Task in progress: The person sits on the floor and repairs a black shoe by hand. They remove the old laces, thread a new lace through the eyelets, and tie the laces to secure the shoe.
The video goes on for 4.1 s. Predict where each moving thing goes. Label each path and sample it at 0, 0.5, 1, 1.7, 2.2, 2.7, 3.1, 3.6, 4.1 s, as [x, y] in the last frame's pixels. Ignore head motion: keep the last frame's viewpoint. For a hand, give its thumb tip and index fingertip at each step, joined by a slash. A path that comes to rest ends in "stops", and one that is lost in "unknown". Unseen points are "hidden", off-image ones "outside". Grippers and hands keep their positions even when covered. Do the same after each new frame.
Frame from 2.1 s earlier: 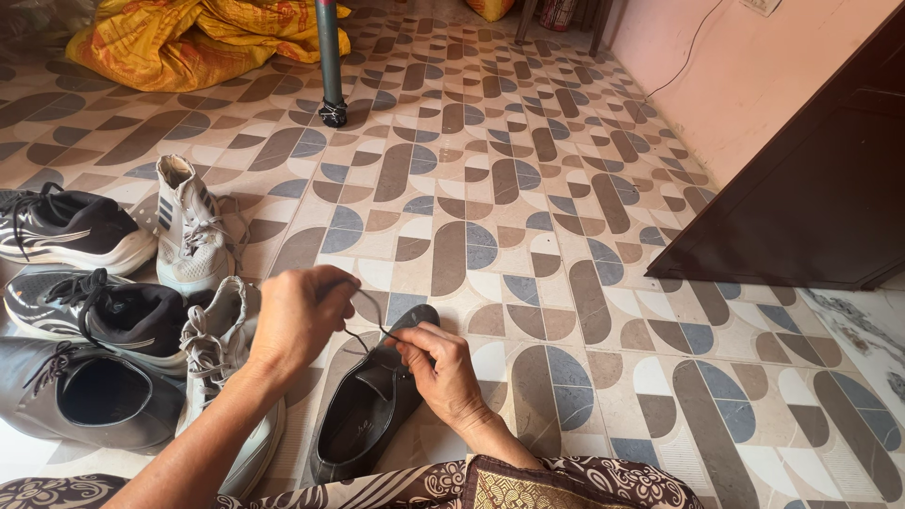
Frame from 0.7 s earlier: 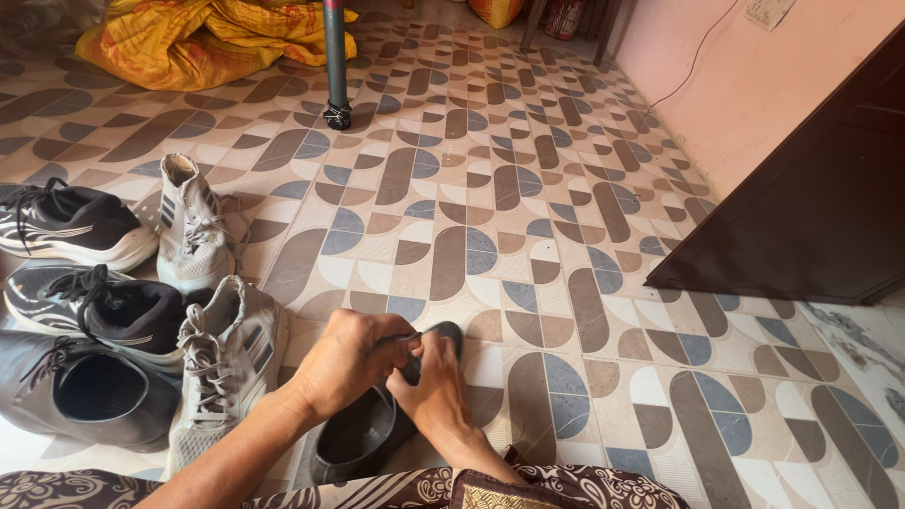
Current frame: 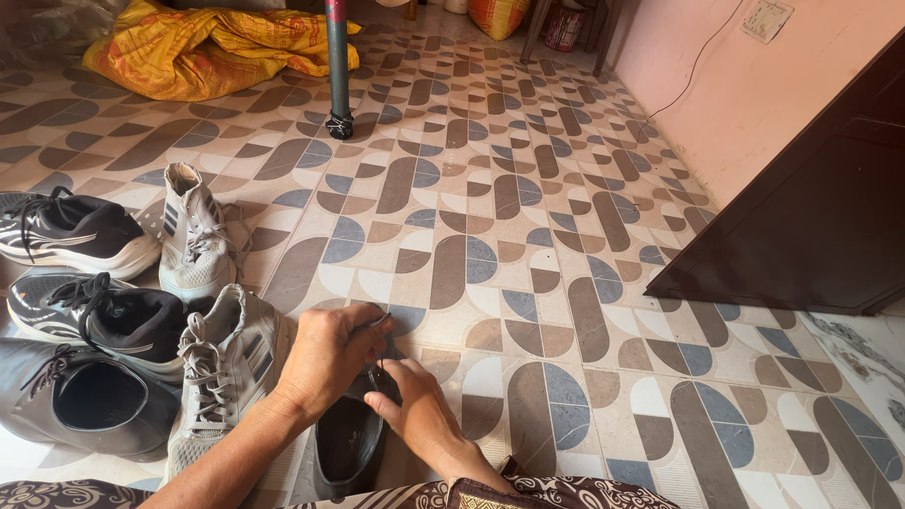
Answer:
black leather dress shoe: [353, 413] [371, 401] [367, 391] [376, 415] [371, 407] stops
thin black shoelace: [379, 334] [376, 327] [356, 306] [391, 352] [382, 345] [391, 345] [380, 344] [409, 359] [403, 359]
left hand: [383, 327]/[387, 324] [372, 297]/[372, 306] [348, 282]/[348, 291] [396, 322]/[405, 315] [366, 340]/[365, 317] [339, 367]/[352, 358] [340, 335]/[348, 316] [315, 370]/[317, 376] [311, 381]/[313, 379]
right hand: [368, 397]/[384, 366] [398, 379]/[410, 395] [403, 387]/[400, 403] [381, 380]/[382, 364] [392, 376]/[389, 377] [408, 357]/[405, 353] [383, 386]/[380, 370] [391, 371]/[389, 374] [381, 387]/[377, 381]

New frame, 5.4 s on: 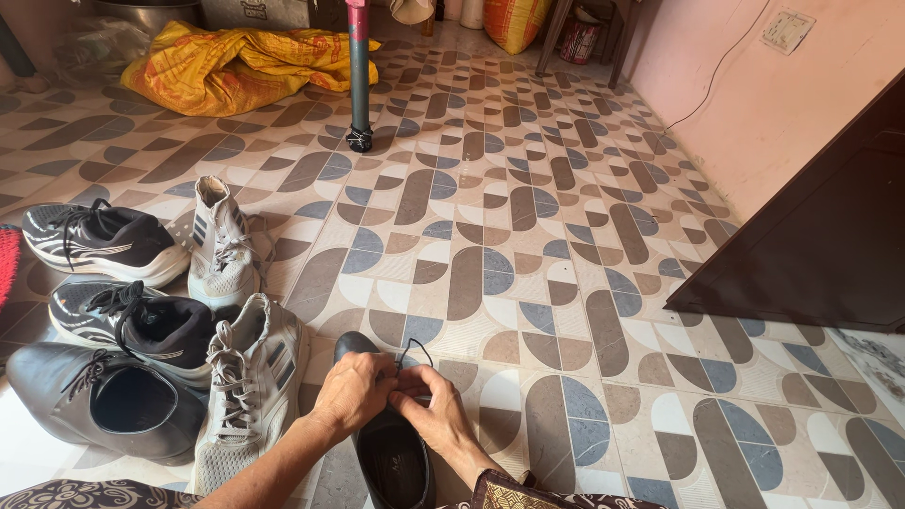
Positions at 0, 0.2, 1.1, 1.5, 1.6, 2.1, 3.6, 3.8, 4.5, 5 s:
black leather dress shoe: [386, 431] [383, 431] [383, 434] [379, 434] [379, 434] [381, 435] [388, 429] [400, 423] [400, 419] [389, 418]
thin black shoelace: [413, 351] [410, 349] [402, 355] [392, 352] [392, 352] [393, 363] [391, 348] [400, 340] [407, 340] [409, 341]
left hand: [394, 381]/[391, 374] [390, 376]/[386, 372] [383, 367]/[381, 368] [380, 354]/[372, 352] [378, 356]/[374, 354] [385, 373]/[388, 371] [377, 343]/[370, 349] [377, 337]/[377, 345] [362, 381]/[360, 361] [368, 379]/[362, 375]
right hand: [391, 399]/[395, 379] [384, 410]/[393, 380] [398, 402]/[394, 386] [396, 406]/[391, 395] [396, 407]/[393, 398] [401, 405]/[396, 388] [401, 390]/[401, 375] [414, 381]/[415, 369] [398, 424]/[394, 382] [393, 423]/[394, 383]

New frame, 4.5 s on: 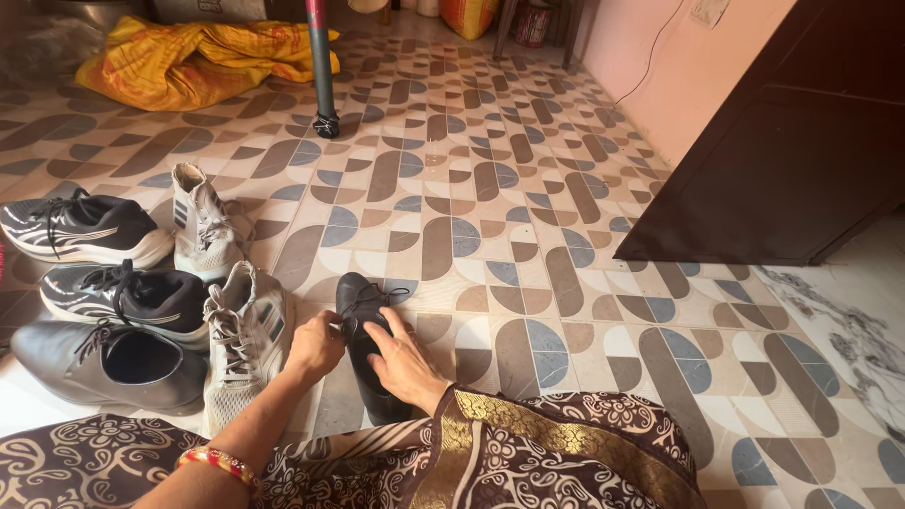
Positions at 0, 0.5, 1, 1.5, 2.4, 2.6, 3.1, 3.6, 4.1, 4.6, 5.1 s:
black leather dress shoe: [371, 344] [361, 343] [364, 346] [364, 337] [394, 352] stops
thin black shoelace: [379, 297] [380, 296] [373, 298] [374, 297] [366, 320] [360, 320] [366, 312] [367, 315] [448, 272] [497, 276] [455, 325]
left hand: [340, 334]/[337, 318] [345, 330]/[340, 328] [334, 319]/[322, 325] [339, 323]/[336, 332] [333, 320]/[333, 319] [327, 319]/[327, 310] [349, 309]/[359, 305] [343, 326]/[354, 312] [344, 345]/[356, 329] [344, 354]/[358, 340] [351, 354]/[361, 343]
right hand: [372, 359]/[366, 325] [367, 358]/[367, 326] [379, 344]/[373, 323] [364, 350]/[363, 318] [379, 350]/[375, 328] [387, 333]/[382, 310] [367, 344]/[374, 324] [387, 313]/[380, 305] [475, 253]/[471, 241] [512, 263]/[510, 242] [451, 311]/[451, 295]

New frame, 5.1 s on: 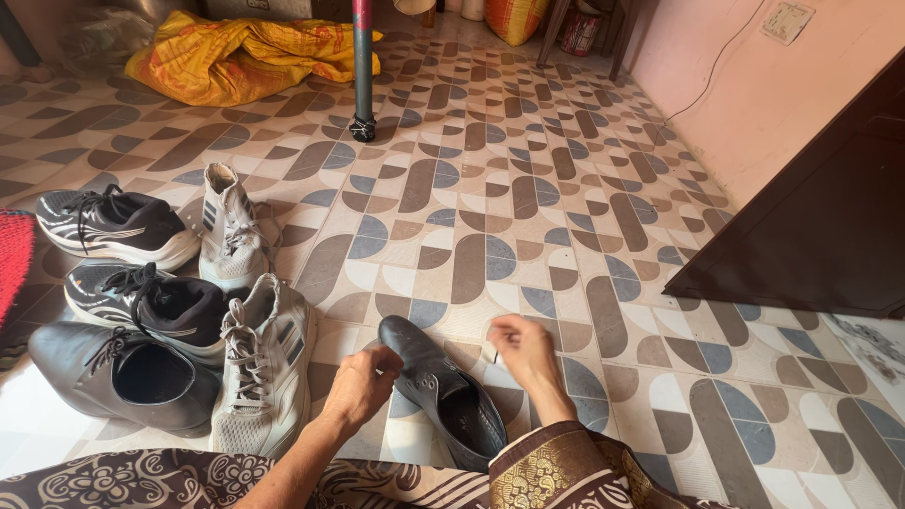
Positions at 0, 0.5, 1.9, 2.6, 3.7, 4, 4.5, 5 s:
black leather dress shoe: [441, 390] [440, 388] [454, 348] stops
black leather dress shoe: [124, 375] [124, 375] [124, 375] [124, 375] [62, 230] [347, 295] [397, 371] [397, 377]
thin black shoelace: [498, 351] [529, 354] [497, 350] hidden [524, 359] stops
thin black shoelace: [107, 349] [107, 349] [107, 349] [107, 349] [107, 349] [107, 349] [107, 349] [398, 359]
left hand: [387, 374]/[397, 363] [395, 379]/[401, 368] [391, 372]/[396, 363] [375, 350]/[384, 341] [116, 302]/[43, 262] [302, 331]/[307, 278] [362, 391]/[366, 360] [390, 368]/[391, 355]
right hand: [494, 336]/[495, 318] [456, 398]/[463, 360] [499, 334]/[495, 330] [513, 340]/[524, 322] [411, 400]/[403, 379] [433, 383]/[429, 370] [422, 371]/[426, 356] [405, 381]/[411, 352]

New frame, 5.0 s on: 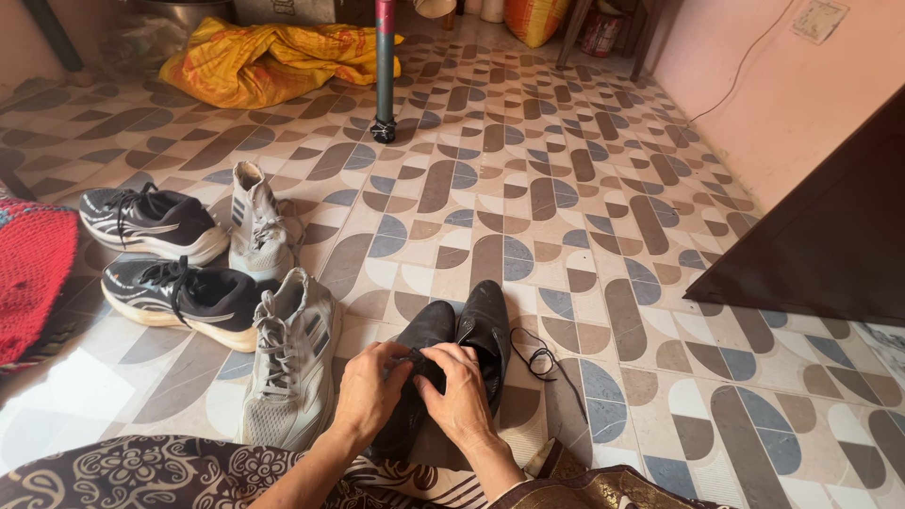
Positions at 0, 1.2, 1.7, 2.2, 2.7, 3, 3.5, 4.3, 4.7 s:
left hand: [404, 366]/[404, 353] [392, 360]/[390, 361] [401, 372]/[399, 365] [381, 347]/[382, 353] [359, 327]/[360, 335] [366, 332]/[361, 329] [410, 369]/[416, 353] [398, 373]/[404, 364] [400, 371]/[394, 360]
right hand: [418, 379]/[424, 351] [421, 377]/[414, 333] [425, 372]/[419, 332] [449, 354]/[449, 324] [473, 336]/[472, 317] [438, 353]/[436, 342] [422, 372]/[424, 361] stops

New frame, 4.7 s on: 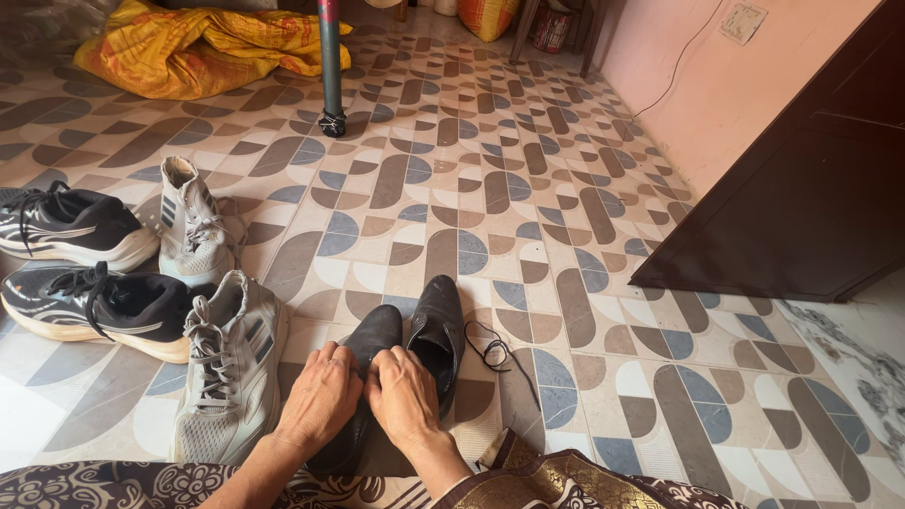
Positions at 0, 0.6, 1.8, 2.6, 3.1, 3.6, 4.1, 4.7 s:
left hand: [351, 378]/[345, 367] [351, 373]/[347, 367] [355, 371]/[358, 363] [348, 360]/[348, 356] [359, 366]/[360, 358] [355, 344]/[354, 357] [306, 320]/[300, 318] [362, 358]/[350, 347]
right hand: [370, 377]/[377, 370] [375, 373]/[380, 367] [375, 367]/[378, 359] [378, 365]/[383, 359] [374, 368]/[377, 361] [369, 371]/[375, 363] [396, 344]/[394, 345] [384, 348]/[378, 341]

